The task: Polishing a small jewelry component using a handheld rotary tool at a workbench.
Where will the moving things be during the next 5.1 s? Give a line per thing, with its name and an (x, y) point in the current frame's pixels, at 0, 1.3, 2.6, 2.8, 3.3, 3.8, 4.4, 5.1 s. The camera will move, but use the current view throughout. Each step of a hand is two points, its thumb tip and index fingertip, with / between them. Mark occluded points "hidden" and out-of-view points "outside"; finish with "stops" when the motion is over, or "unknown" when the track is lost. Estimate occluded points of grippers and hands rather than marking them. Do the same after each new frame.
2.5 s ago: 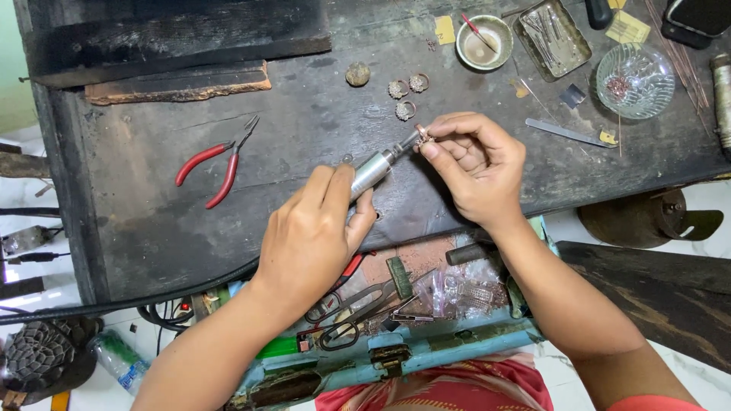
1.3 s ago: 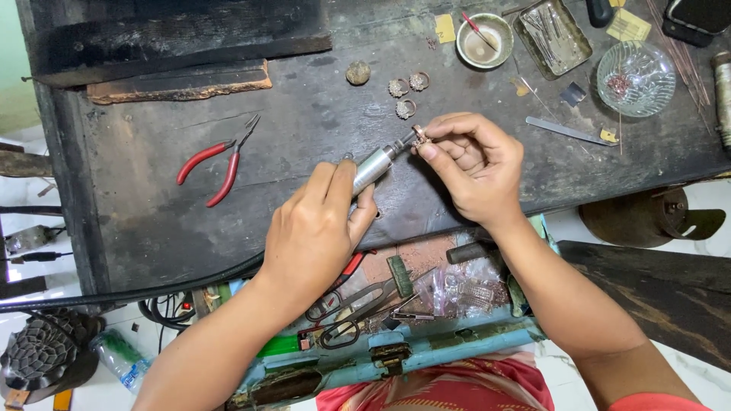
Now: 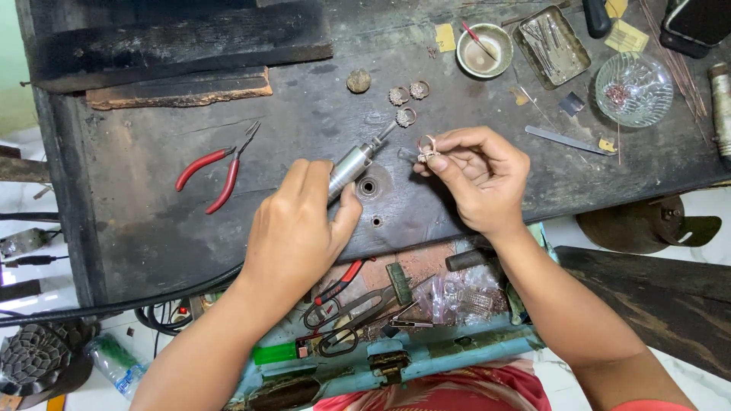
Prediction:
silver rotary tool handpiece: (347, 170) (354, 167) (370, 180) stops
ornate copper-colored ring: (426, 148) (434, 153) (436, 137) (435, 139) (433, 144) stops
left hand: (347, 190)/(332, 177) (355, 185)/(339, 184) (379, 196)/(358, 179) stops
right hand: (432, 155)/(439, 145) (431, 165)/(454, 146) (437, 149)/(444, 135) (436, 151)/(457, 119) (429, 154)/(446, 138) stops

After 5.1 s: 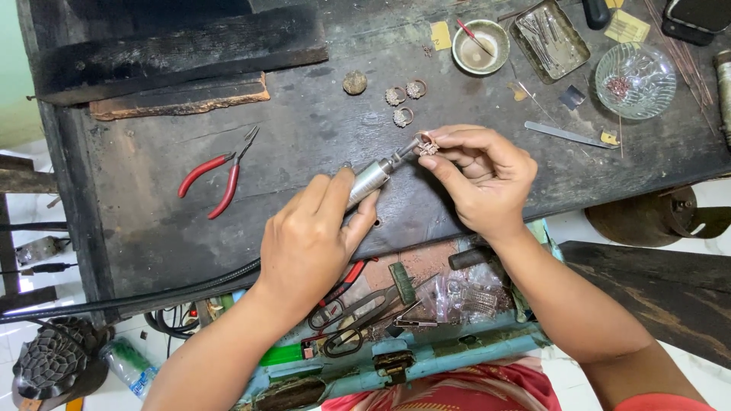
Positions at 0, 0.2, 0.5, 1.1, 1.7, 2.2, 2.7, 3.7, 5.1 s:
silver rotary tool handpiece: (367, 182) (367, 183) (365, 180) (368, 182) (360, 181) (348, 174) (309, 218) (348, 203) (347, 200)
ornate copper-colored ring: (427, 145) (428, 144) (427, 144) (428, 146) (427, 147) (422, 148) (383, 174) (408, 167) (414, 166)
left hand: (373, 195)/(352, 179) (374, 195)/(353, 179) (372, 194)/(351, 178) (373, 195)/(352, 180) (369, 193)/(346, 180) (359, 188)/(334, 176) (316, 228)/(300, 211) (349, 216)/(336, 199) (348, 210)/(330, 200)
right hand: (425, 157)/(440, 142) (427, 157)/(441, 140) (427, 155)/(441, 138) (426, 157)/(439, 142) (426, 159)/(441, 142) (420, 162)/(438, 129) (380, 187)/(388, 161) (403, 174)/(419, 169) (415, 166)/(426, 169)

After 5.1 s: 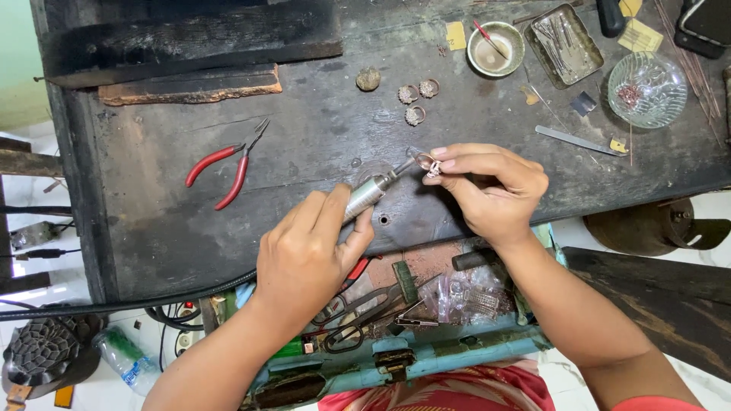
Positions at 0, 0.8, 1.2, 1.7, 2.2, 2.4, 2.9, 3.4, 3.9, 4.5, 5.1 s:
left hand: (362, 207)/(345, 196) (360, 209)/(345, 198) (358, 206)/(342, 196) (365, 215)/(351, 201) (359, 214)/(345, 201) (360, 216)/(345, 202) (359, 215)/(346, 204) (354, 213)/(343, 203) (359, 217)/(345, 204) stops
right hand: (431, 166)/(443, 169) (424, 168)/(439, 166) (420, 177)/(434, 153) (423, 175)/(436, 168) (425, 174)/(436, 167) (424, 180)/(440, 167) (425, 177)/(442, 168) (417, 181)/(432, 164) (417, 184)/(427, 165) stops

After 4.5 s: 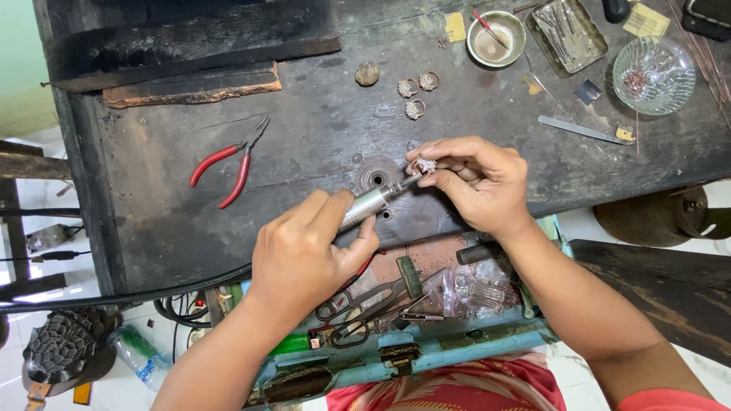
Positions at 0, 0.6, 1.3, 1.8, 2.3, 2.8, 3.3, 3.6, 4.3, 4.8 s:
right hand: (420, 173)/(427, 156) (422, 175)/(427, 154) (416, 178)/(423, 162) (413, 180)/(420, 158) (416, 179)/(421, 155) (413, 184)/(417, 151) (416, 179)/(416, 153) (418, 178)/(416, 152) (415, 178)/(414, 153) (413, 182)/(412, 158)

